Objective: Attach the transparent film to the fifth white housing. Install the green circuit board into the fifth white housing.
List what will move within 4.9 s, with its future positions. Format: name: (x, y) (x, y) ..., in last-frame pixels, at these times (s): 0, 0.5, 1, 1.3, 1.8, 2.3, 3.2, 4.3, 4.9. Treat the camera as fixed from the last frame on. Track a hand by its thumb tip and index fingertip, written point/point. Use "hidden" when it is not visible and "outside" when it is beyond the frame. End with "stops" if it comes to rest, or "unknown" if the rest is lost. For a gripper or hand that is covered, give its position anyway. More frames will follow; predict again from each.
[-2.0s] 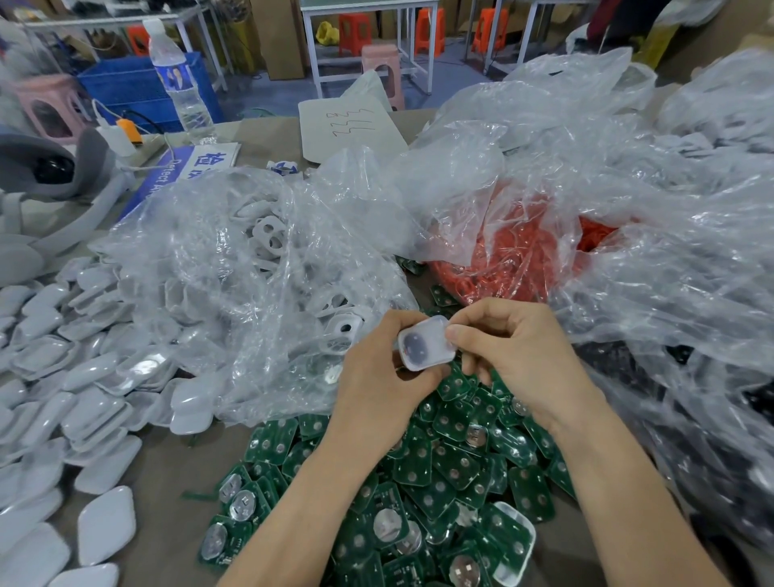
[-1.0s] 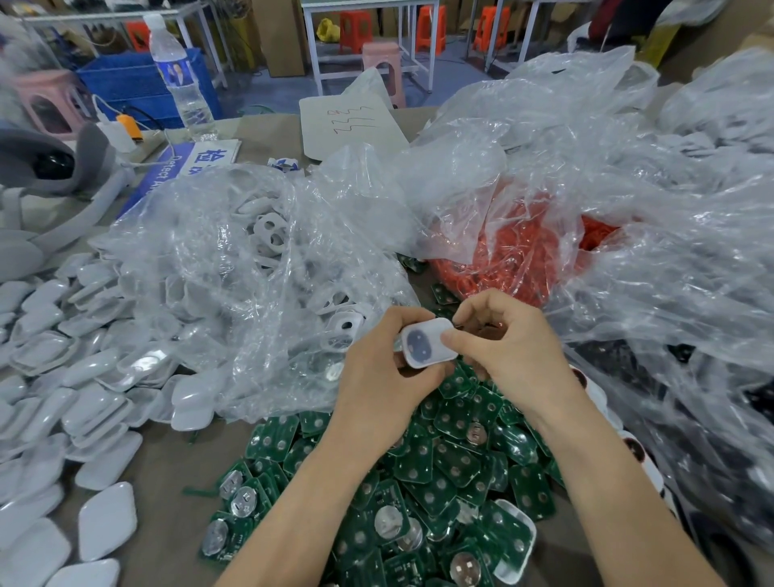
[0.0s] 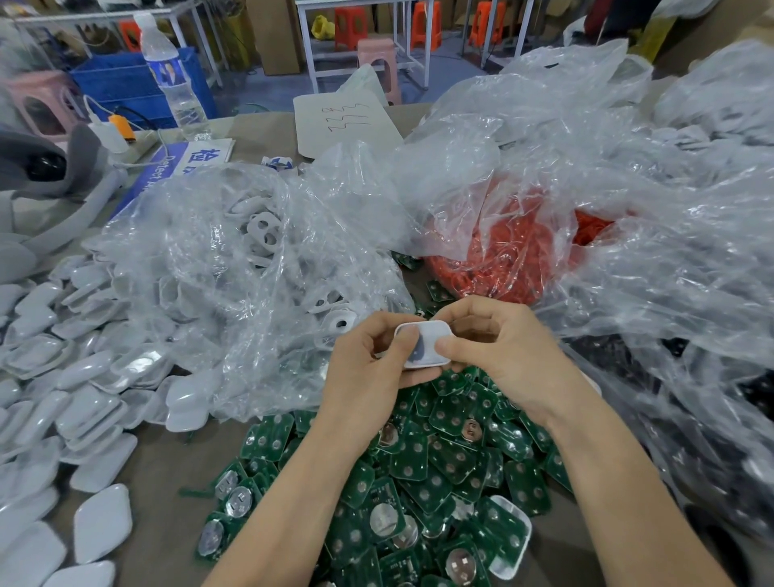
white housing with dark lens and red ring: (424, 344) (424, 349) (423, 350) (429, 350) (439, 341) (406, 325) (418, 334) (424, 339) (421, 325)
small transparent film: (426, 344) (426, 348) (426, 350) (431, 350) (437, 341) (404, 325) (417, 334) (422, 339) (419, 322)
green circuit board with coin cell: hidden hidden hidden hidden hidden hidden (447, 311) (450, 294) (452, 312)
left hand: (411, 329)/(428, 330) (421, 335)/(430, 337) (422, 337)/(429, 338) (420, 350)/(434, 336) (456, 378)/(445, 309) (423, 347)/(412, 306) (434, 359)/(424, 317) (439, 366)/(434, 321) (433, 343)/(446, 309)
right hand: (432, 346)/(429, 328) (428, 329)/(429, 333) (431, 347)/(430, 332) (436, 346)/(436, 332) (446, 342)/(444, 324) (420, 403)/(430, 366) (451, 323)/(434, 296) (457, 301)/(453, 279) (462, 312)/(451, 300)

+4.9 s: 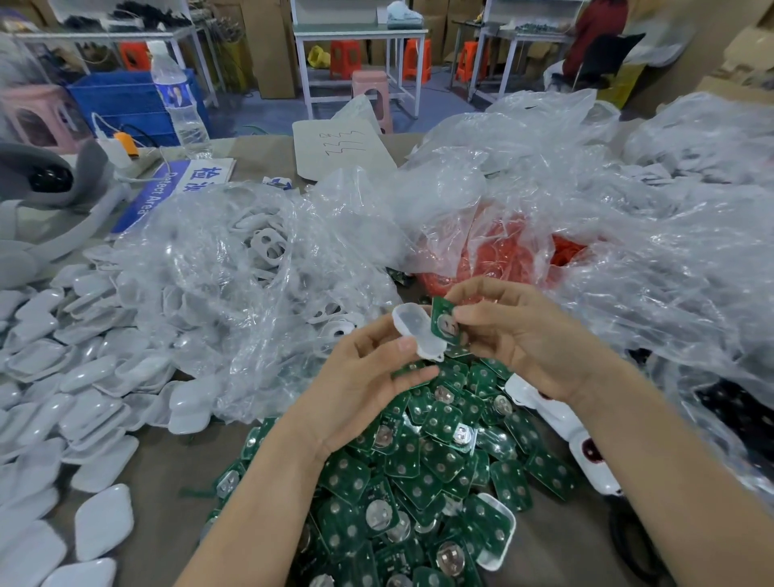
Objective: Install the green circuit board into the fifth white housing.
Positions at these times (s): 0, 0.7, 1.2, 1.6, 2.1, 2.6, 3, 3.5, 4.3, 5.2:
white housing with dark lens and red ring: (417, 332) (421, 329) (422, 329) (423, 330) (420, 327) (423, 330) (425, 338) (431, 339) (426, 341) (422, 351)
green circuit board with coin cell: (445, 321) (425, 318) (423, 322) (423, 323) (420, 321) (424, 325) (424, 333) (430, 336) (426, 337) (422, 345)
left hand: (428, 347)/(439, 319) (410, 330)/(444, 321) (409, 329)/(446, 320) (411, 332)/(447, 323) (409, 329)/(445, 320) (412, 326)/(449, 319) (414, 340)/(448, 335) (421, 342)/(442, 314) (421, 340)/(436, 321) (423, 348)/(426, 339)
right hand: (453, 321)/(443, 310) (434, 303)/(432, 297) (430, 306)/(429, 298) (427, 307)/(426, 299) (423, 303)/(423, 296) (422, 307)/(422, 299) (424, 316)/(425, 302) (434, 319)/(427, 305) (429, 321)/(423, 310) (423, 338)/(422, 324)

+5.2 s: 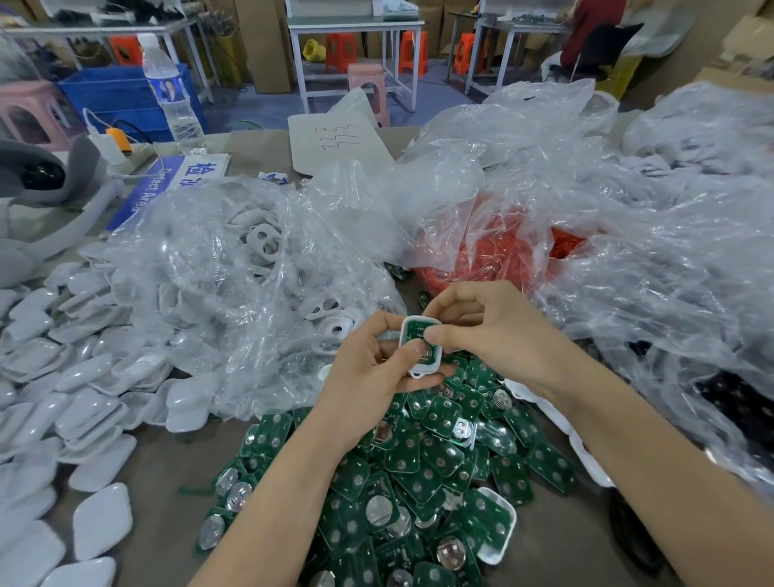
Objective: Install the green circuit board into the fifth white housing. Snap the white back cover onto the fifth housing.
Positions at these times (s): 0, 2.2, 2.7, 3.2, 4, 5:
white housing with dark lens and red ring: (421, 346) hidden hidden (395, 331) (415, 348) (433, 339)
green circuit board with coin cell: (421, 340) hidden hidden (393, 326) (413, 347) (421, 340)
white plastic back cover: hidden (251, 308) (348, 303) (434, 299) (443, 337) (438, 328)
right hand: (422, 333)/(420, 319) (219, 309)/(204, 270) unknown

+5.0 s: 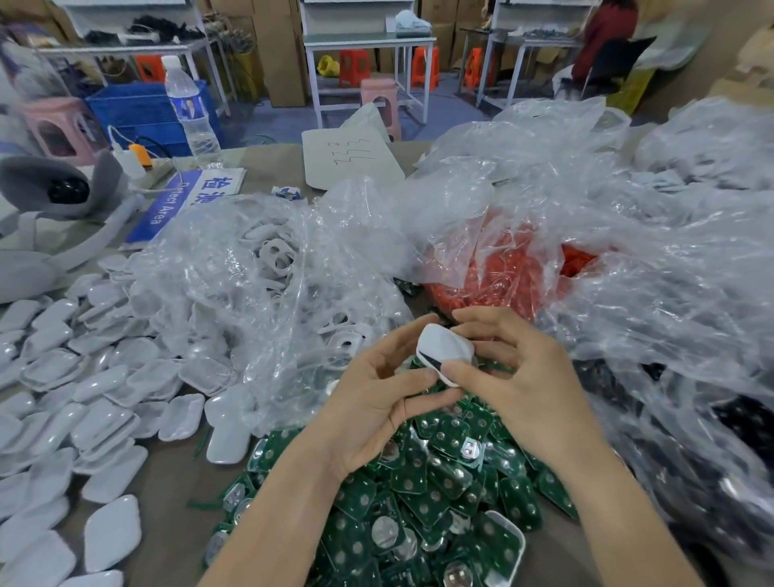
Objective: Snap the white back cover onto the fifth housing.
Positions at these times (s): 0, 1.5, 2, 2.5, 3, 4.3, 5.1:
white housing with dark lens and red ring: (441, 358) (449, 364) (445, 370) (444, 371) (440, 359) (457, 365) (588, 393)
white plastic back cover: (446, 347) (450, 360) (446, 367) (444, 369) (441, 356) hidden hidden
left hand: (439, 376)/(445, 326) (442, 373)/(445, 340) (435, 372)/(441, 353) (433, 357)/(439, 360) (429, 346)/(441, 343) (447, 367)/(455, 331) (434, 350)/(441, 315)
right hand: (440, 369)/(450, 316) (455, 358)/(449, 343) (448, 364)/(447, 352) (444, 368)/(445, 357) (451, 343)/(445, 334) (457, 375)/(455, 368) (588, 408)/(597, 403)

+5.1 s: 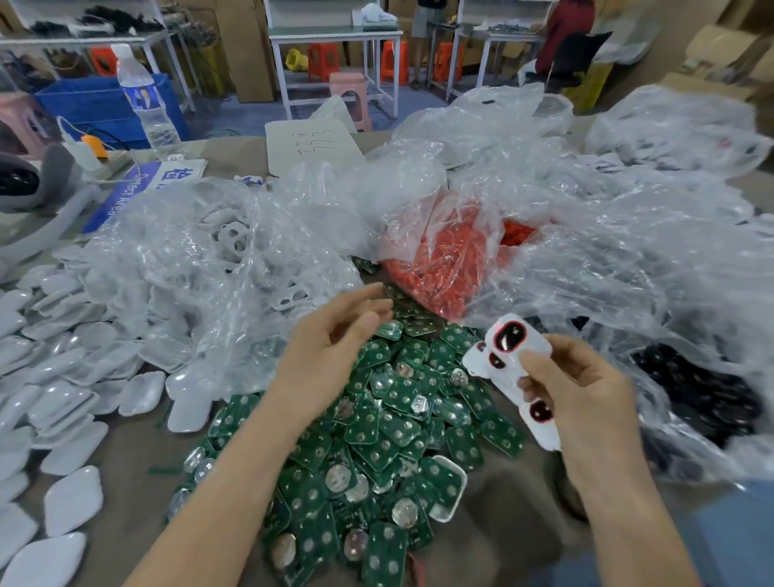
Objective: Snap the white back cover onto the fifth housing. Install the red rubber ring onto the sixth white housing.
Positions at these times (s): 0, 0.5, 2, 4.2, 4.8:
white housing with dark lens and red ring: (516, 341) (497, 365) (448, 328) hidden hidden
assembled white housing with dark lens: (503, 367) hidden (461, 368) hidden hidden
left hand: (380, 312)/(386, 280) (467, 369)/(491, 333) (465, 322)/(446, 314) (231, 345)/(208, 311) (378, 287)/(393, 289)
right hand: (519, 357)/(521, 348) (476, 391)/(489, 380) (529, 385)/(537, 361) (422, 272)/(427, 266) (416, 284)/(415, 260)

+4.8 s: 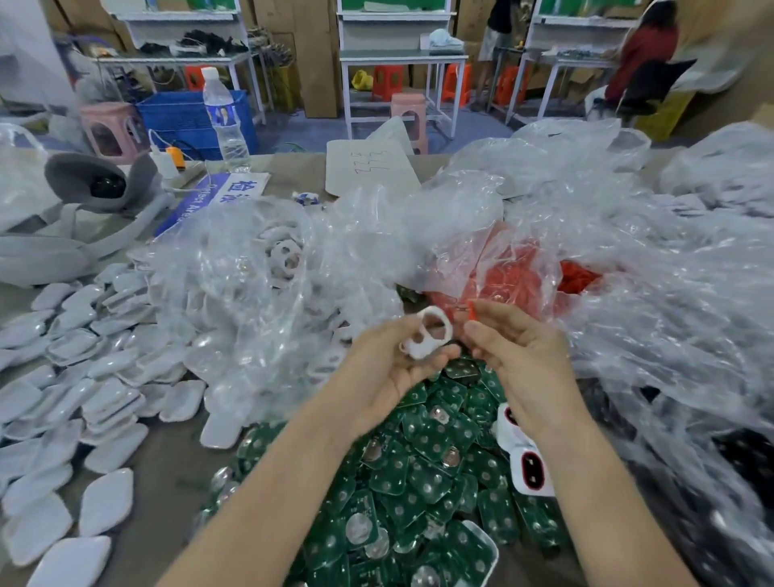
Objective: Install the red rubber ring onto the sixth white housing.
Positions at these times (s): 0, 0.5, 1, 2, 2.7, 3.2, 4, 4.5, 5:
white housing with open holes: (427, 333) (422, 343) (427, 353) (431, 349) (430, 351) (428, 354) (434, 350) (435, 346) (438, 344)
red rubber ring: (467, 315) (459, 325) (435, 339) (435, 336) (434, 340) stops
left hand: (422, 324)/(438, 327) (408, 335)/(434, 334) (414, 352)/(436, 337) (425, 346)/(439, 332) (427, 348)/(438, 333) (430, 350)/(439, 338) (429, 344)/(452, 329) (425, 334)/(445, 332) (430, 336)/(443, 324)
right hand: (463, 328)/(465, 301) (447, 337)/(454, 314) (427, 355)/(424, 321) (433, 348)/(440, 325) (430, 350)/(433, 329) (426, 356)/(432, 338) (447, 346)/(432, 345) (442, 349)/(439, 340) (447, 345)/(440, 331)

